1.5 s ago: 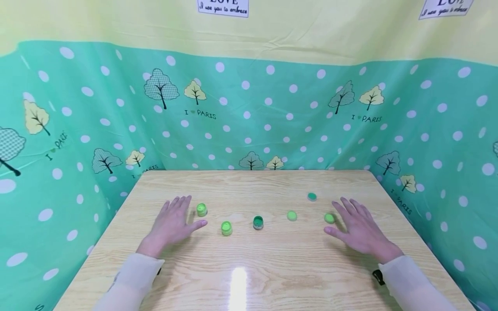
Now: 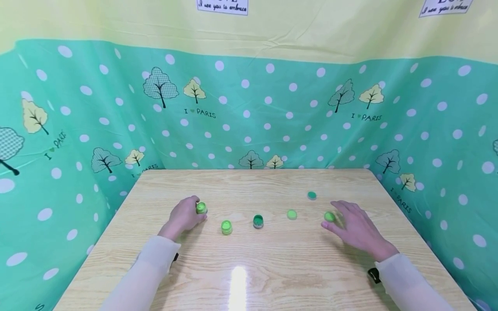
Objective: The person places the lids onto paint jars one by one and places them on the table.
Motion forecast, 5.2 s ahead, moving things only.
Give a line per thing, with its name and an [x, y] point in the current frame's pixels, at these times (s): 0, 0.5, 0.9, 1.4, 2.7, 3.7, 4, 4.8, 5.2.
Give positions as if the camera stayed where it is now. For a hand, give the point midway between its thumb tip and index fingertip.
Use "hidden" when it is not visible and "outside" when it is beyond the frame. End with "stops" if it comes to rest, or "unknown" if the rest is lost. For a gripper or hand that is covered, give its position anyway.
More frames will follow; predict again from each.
light green paint jar: [202, 208] [202, 209] [201, 207] [205, 206] [218, 210] [227, 217] [231, 220] [239, 227] [242, 231]
light green jar lid: [329, 217] [329, 217] [329, 217] [329, 216] [328, 217] [318, 219] [314, 221] [307, 223] [302, 227]
left hand: [198, 210] [199, 212] [198, 210] [202, 210] [217, 214] [227, 223] [231, 226] [240, 233] [242, 236]
right hand: [327, 214] [326, 214] [327, 215] [327, 217] [326, 220] [315, 221] [312, 222] [303, 226] [298, 229]

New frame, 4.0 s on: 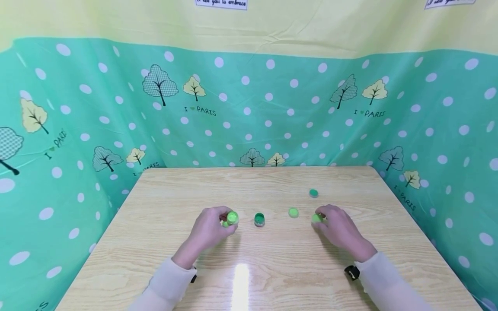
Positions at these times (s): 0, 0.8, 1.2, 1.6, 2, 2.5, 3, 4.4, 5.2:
light green paint jar: [232, 219] [240, 225] [243, 229] [245, 231] [248, 235] [251, 239] [253, 242] [256, 246] [256, 248]
light green jar lid: [316, 219] [308, 221] [303, 225] [299, 228] [292, 231] [286, 234] [281, 238] [266, 244] [265, 245]
left hand: [231, 224] [240, 231] [243, 235] [245, 238] [247, 242] [250, 245] [252, 248] [256, 255] [255, 257]
right hand: [314, 220] [304, 224] [300, 228] [294, 231] [288, 234] [281, 238] [276, 242] [262, 248] [259, 250]

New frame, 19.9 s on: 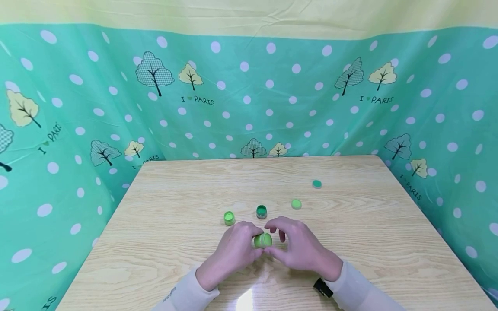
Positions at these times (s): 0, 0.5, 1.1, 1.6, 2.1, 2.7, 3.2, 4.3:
light green paint jar: [258, 241] [258, 241] [258, 241] [258, 241] [258, 241] [259, 241] [259, 241] [244, 222]
light green jar lid: [266, 240] [266, 240] [266, 238] [266, 238] [266, 240] [267, 240] [267, 239] [247, 217]
left hand: [261, 247] [262, 248] [261, 246] [261, 246] [262, 248] [262, 248] [262, 247] [244, 225]

